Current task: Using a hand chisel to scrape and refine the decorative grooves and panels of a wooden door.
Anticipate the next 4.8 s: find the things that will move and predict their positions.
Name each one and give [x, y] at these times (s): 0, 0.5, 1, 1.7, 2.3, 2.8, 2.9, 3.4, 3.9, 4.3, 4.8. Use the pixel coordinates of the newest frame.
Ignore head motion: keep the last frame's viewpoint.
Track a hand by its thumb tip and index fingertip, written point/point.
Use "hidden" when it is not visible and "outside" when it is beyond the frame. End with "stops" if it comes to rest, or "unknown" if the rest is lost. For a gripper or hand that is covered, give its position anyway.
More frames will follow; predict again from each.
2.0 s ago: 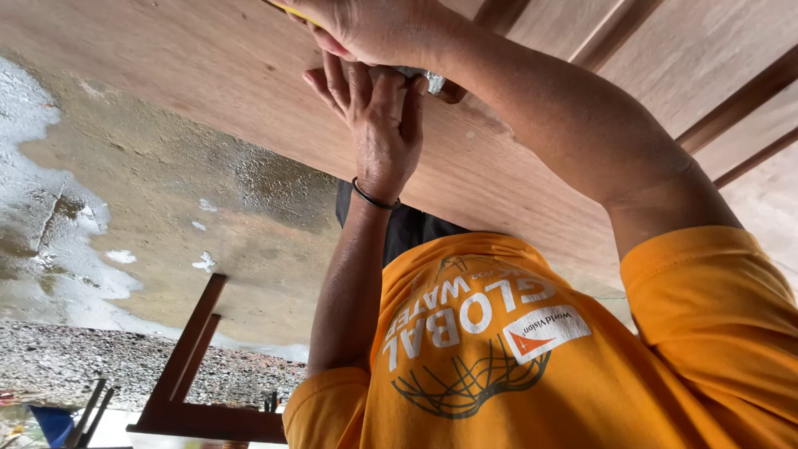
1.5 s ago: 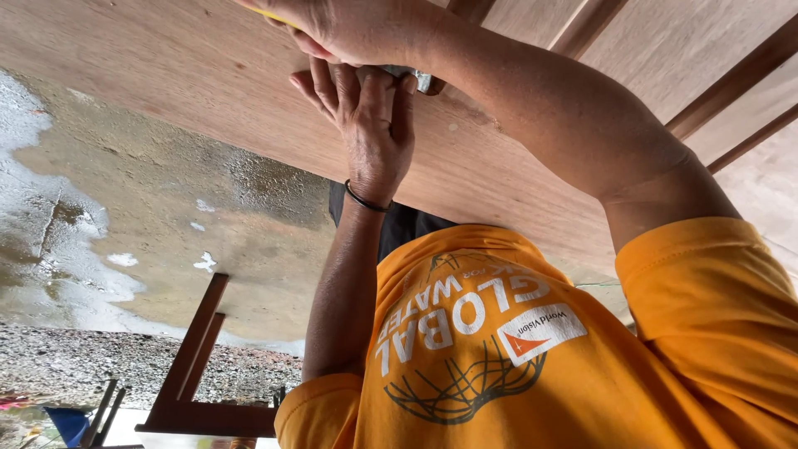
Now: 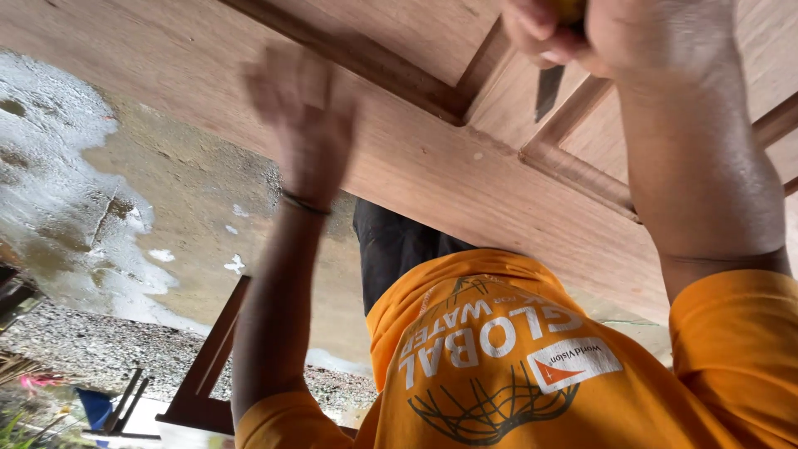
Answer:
yellow-handled wood chisel: hidden hidden [766, 122] [794, 212] [770, 251] outside [793, 249] outside outside [733, 289] [723, 279]
left hand: [360, 92]/[350, 67] [444, 101]/[444, 111] outside/[400, 34] [414, 92]/[420, 95] [388, 92]/[361, 26] [490, 164]/[496, 114] [501, 186]/[523, 139] [556, 222]/[595, 183] [682, 291]/[665, 253] [660, 242]/[669, 251] [661, 236]/[670, 249]

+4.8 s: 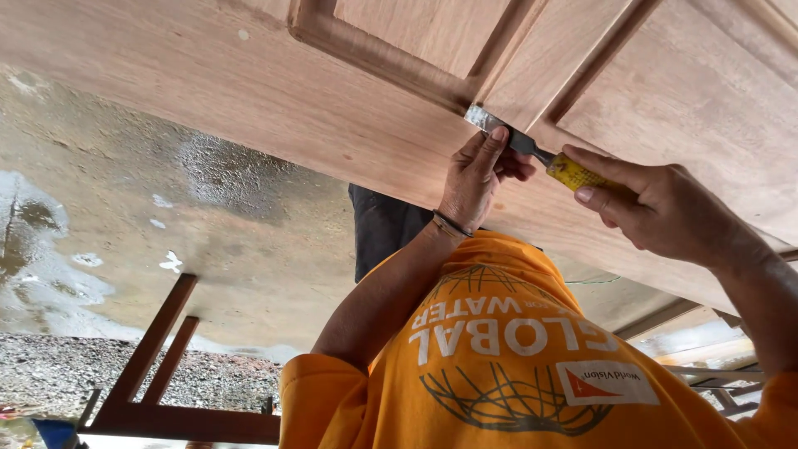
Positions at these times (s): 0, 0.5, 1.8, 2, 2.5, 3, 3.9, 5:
yellow-handled wood chisel: [564, 170] [569, 150] [421, 41] [413, 50] [402, 68] [391, 79] [384, 79] [385, 76]
left hand: [501, 132]/[517, 149] [501, 123]/[518, 138] [457, 91]/[445, 91] [446, 83]/[437, 89] [437, 92]/[432, 96] [442, 101]/[435, 111] [442, 100]/[436, 107] [438, 98]/[428, 109]
right hand: [586, 198]/[567, 146] [596, 172]/[567, 130] [386, 2]/[383, 32] [377, 9]/[374, 32] [363, 61]/[379, 59] [337, 27]/[384, 71] [323, 33]/[379, 81] [333, 29]/[376, 76]

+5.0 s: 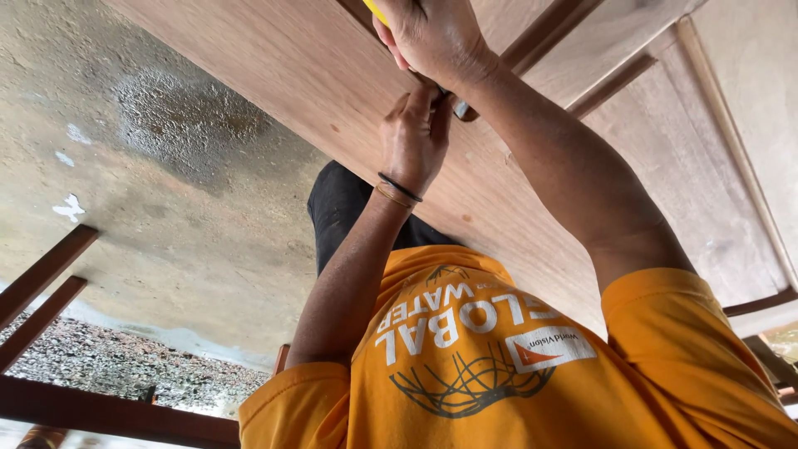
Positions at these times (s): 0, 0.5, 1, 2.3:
yellow-handled wood chisel: [407, 52] hidden hidden [427, 71]
left hand: [450, 92]/[438, 100] [468, 146]/[469, 104] [365, 40]/outside [365, 18]/[382, 41]

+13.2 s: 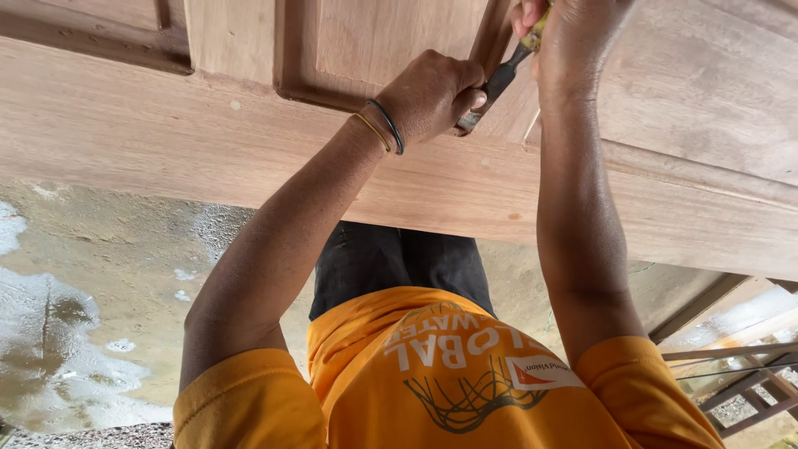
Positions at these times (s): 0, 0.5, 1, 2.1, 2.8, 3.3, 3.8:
yellow-handled wood chisel: [529, 45] [532, 34] [514, 38] [553, 58] [561, 114] [566, 65] [548, 60]
left hand: [482, 95]/[466, 100] [484, 85]/[472, 93] [479, 92]/[461, 97] [488, 104]/[475, 108] [483, 112]/[473, 109] [486, 117]/[480, 112] [481, 117]/[467, 121]

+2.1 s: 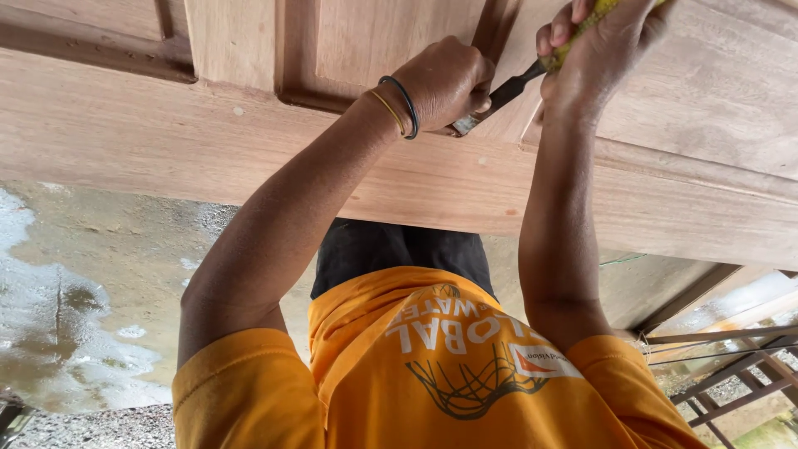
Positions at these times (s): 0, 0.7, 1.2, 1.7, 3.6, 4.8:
yellow-handled wood chisel: [551, 60] [559, 114] [564, 67] [548, 59] [516, 35] [520, 25]
left hand: [488, 102]/[475, 106] [483, 110]/[474, 107] [485, 116]/[479, 112] [482, 115]/[467, 118] [485, 93]/[474, 86] [485, 85]/[473, 75]
right hand: outside [667, 85]/[603, 97] outside unknown

